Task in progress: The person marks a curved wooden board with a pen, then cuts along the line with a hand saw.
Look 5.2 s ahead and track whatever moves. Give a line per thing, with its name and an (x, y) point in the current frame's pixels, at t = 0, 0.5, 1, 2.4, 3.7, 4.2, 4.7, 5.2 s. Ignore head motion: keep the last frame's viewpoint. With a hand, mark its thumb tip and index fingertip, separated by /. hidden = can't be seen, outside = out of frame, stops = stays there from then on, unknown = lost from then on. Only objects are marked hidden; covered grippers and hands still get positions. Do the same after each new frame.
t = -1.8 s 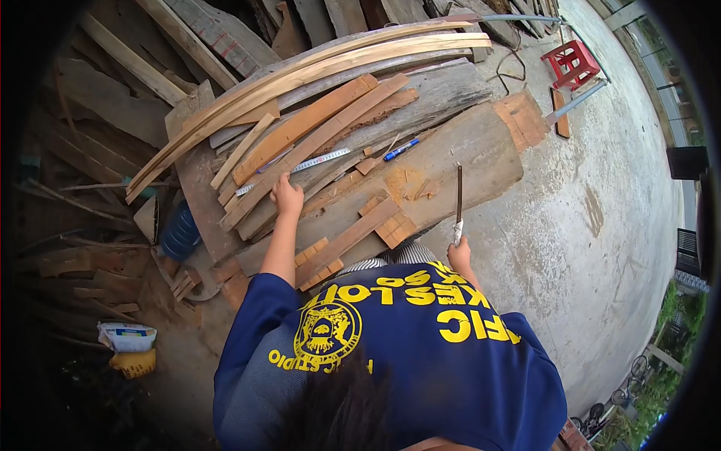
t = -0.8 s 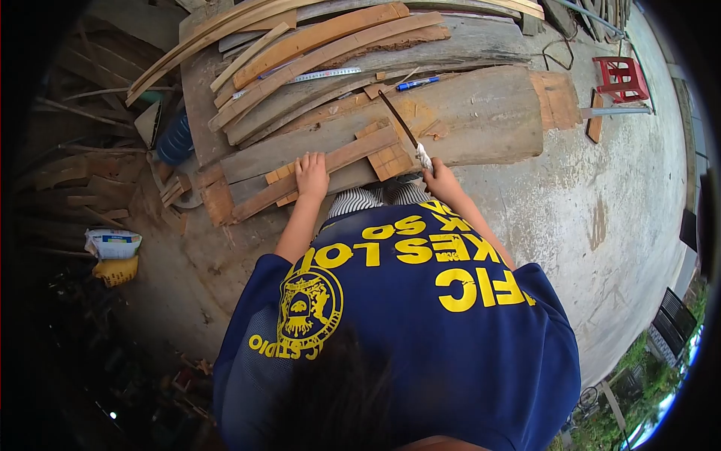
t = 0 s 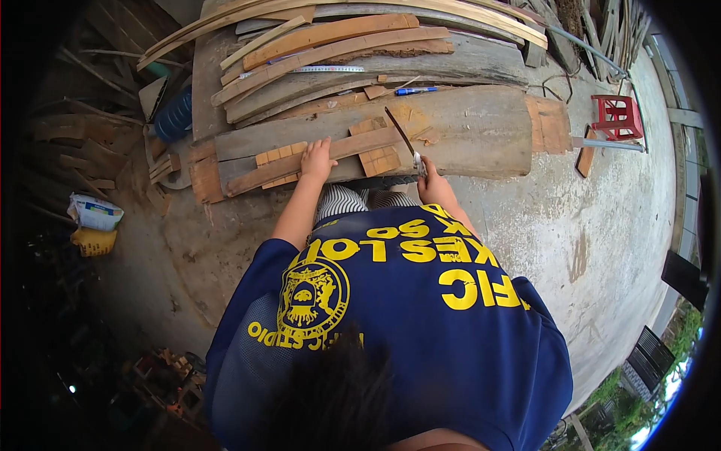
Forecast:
hand saw with white handle: (406, 140) (412, 143) (406, 142) (401, 122) (429, 114) (410, 116) stops
right hand: (420, 178)/(426, 159) (427, 189)/(430, 164) (424, 184)/(423, 162) (419, 144)/(418, 142) (457, 127)/(456, 124) (428, 131)/(428, 129) (427, 125)/(423, 121) (428, 131)/(427, 126)

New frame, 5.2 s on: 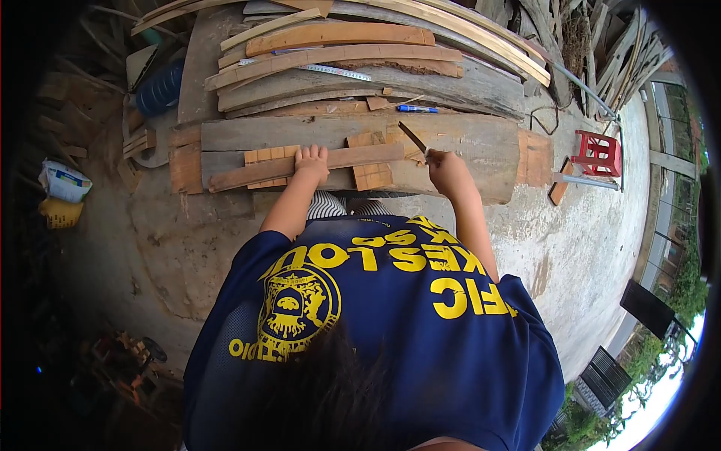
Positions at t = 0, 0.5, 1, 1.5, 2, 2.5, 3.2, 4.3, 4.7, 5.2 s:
hand saw with white handle: (416, 140) (444, 141) (435, 144) (439, 141) (418, 141) (429, 141) (411, 142) (398, 155) (395, 152) (390, 151)
left hand: (325, 172)/(322, 148) (325, 172)/(321, 148) (326, 172)/(322, 148) (326, 172)/(321, 148) (326, 173)/(321, 149) (327, 172)/(322, 149) (326, 171)/(321, 148) (310, 184)/(304, 139) (300, 186)/(274, 148) (296, 174)/(285, 155)
right hand: (433, 161)/(431, 155) (447, 160)/(447, 160) (445, 160)/(443, 158) (457, 154)/(455, 151) (441, 151)/(437, 152) (462, 147)/(461, 150) (433, 148)/(428, 145) (418, 190)/(423, 182) (414, 195)/(421, 184) (406, 194)/(414, 184)

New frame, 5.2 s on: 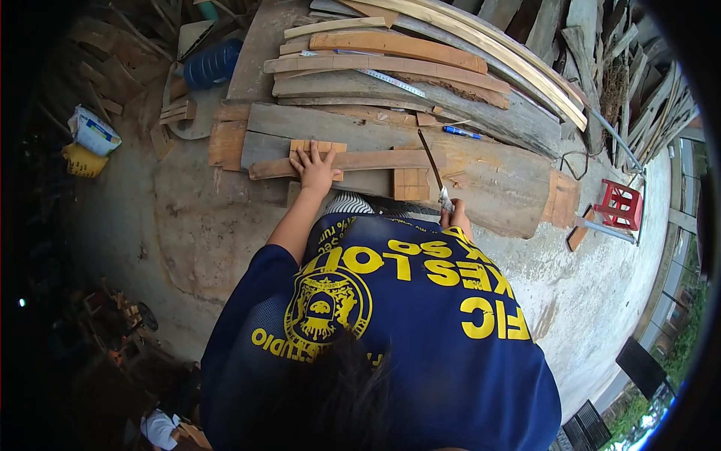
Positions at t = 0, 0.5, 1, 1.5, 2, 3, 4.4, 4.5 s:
hand saw with white handle: (434, 167) (415, 169) (459, 179) (452, 181) (491, 170) (517, 168) stops
smooth curved wooden strip: (339, 162) (354, 157) (357, 158) (358, 158) (368, 147) (422, 56) stops
left hand: (338, 172)/(331, 151) (350, 166)/(339, 147) (352, 171)/(348, 148) (349, 172)/(347, 147) (346, 161)/(346, 138) (390, 66)/(392, 48) (496, 138)/(513, 139) (494, 136)/(508, 137)
right hand: (443, 210)/(452, 202) (432, 213)/(438, 200) (460, 221)/(470, 205) (450, 224)/(459, 206) (480, 209)/(492, 201) (490, 178)/(499, 184) unknown

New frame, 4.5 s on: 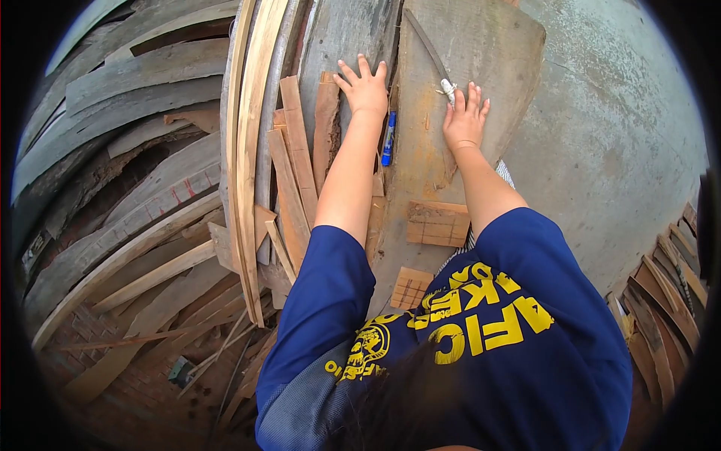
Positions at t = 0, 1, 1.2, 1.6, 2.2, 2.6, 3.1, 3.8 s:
left hand: (382, 89)/(380, 64) (395, 156)/(392, 147) (370, 161)/(369, 150) (379, 145)/(369, 131) (368, 123)/(362, 122) (372, 126)/(365, 120) (385, 134)/(376, 121) (378, 155)/(373, 139)

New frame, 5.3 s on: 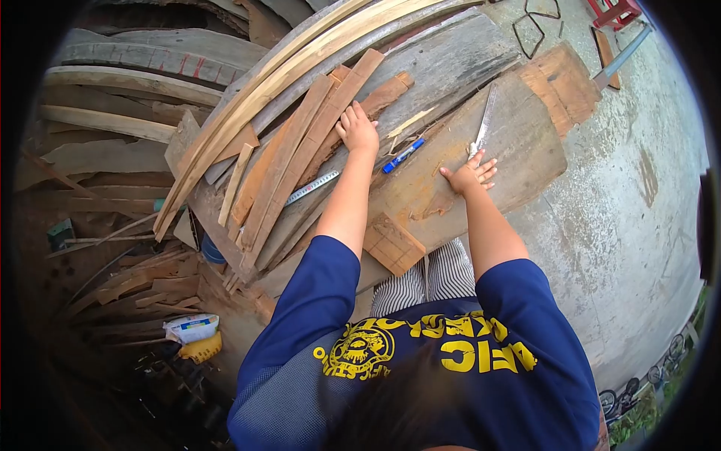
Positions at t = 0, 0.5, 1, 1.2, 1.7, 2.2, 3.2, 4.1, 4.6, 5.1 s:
hand saw with white handle: (484, 122) (484, 122) (484, 122) (484, 122) (480, 124) (468, 171) (402, 249) (399, 247) (400, 246) (409, 251)
bark-edged reddish board: (353, 122) (353, 141) (209, 250) (229, 311) (325, 302) (345, 275) (356, 275) (361, 273) stops
left hand: (372, 119)/(351, 102) (379, 142)/(362, 129) (252, 236)/(205, 240) (241, 308)/(205, 298) (346, 295)/(329, 273) (371, 261)/(352, 238) (355, 252)/(352, 252) (359, 254)/(362, 259) stops
right hand: (440, 171)/(485, 151) (439, 169)/(484, 148) (438, 169)/(485, 148) (439, 167)/(484, 145) (450, 157)/(487, 143) (478, 222)/(480, 201) (439, 271)/(444, 264) (437, 272)/(443, 268) (438, 272)/(443, 269) (446, 281)/(451, 277)

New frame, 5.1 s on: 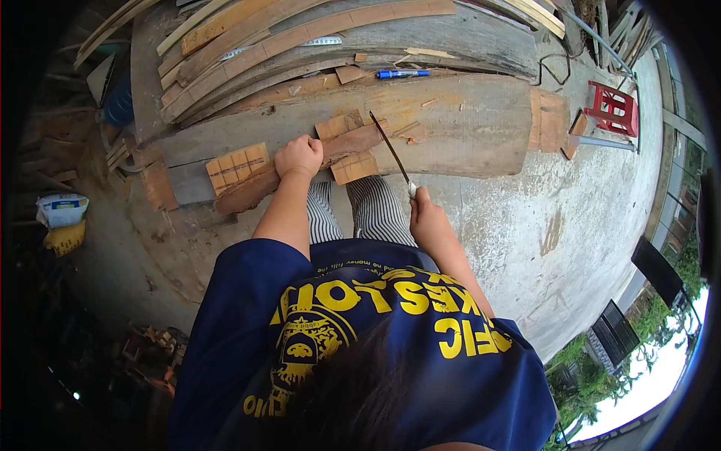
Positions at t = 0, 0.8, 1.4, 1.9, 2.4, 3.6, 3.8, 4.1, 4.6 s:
hand saw with white handle: (393, 152) (384, 141) (387, 143) (388, 149) (398, 165) (377, 128) (393, 151) (386, 142) (394, 156)
right hand: (414, 202)/(417, 201) (397, 189)/(402, 188) (430, 172)/(424, 167) (402, 193)/(407, 190) (414, 203)/(417, 205) (394, 165)/(397, 167) (411, 189)/(413, 190) (402, 185)/(404, 184) (413, 196)/(417, 198)

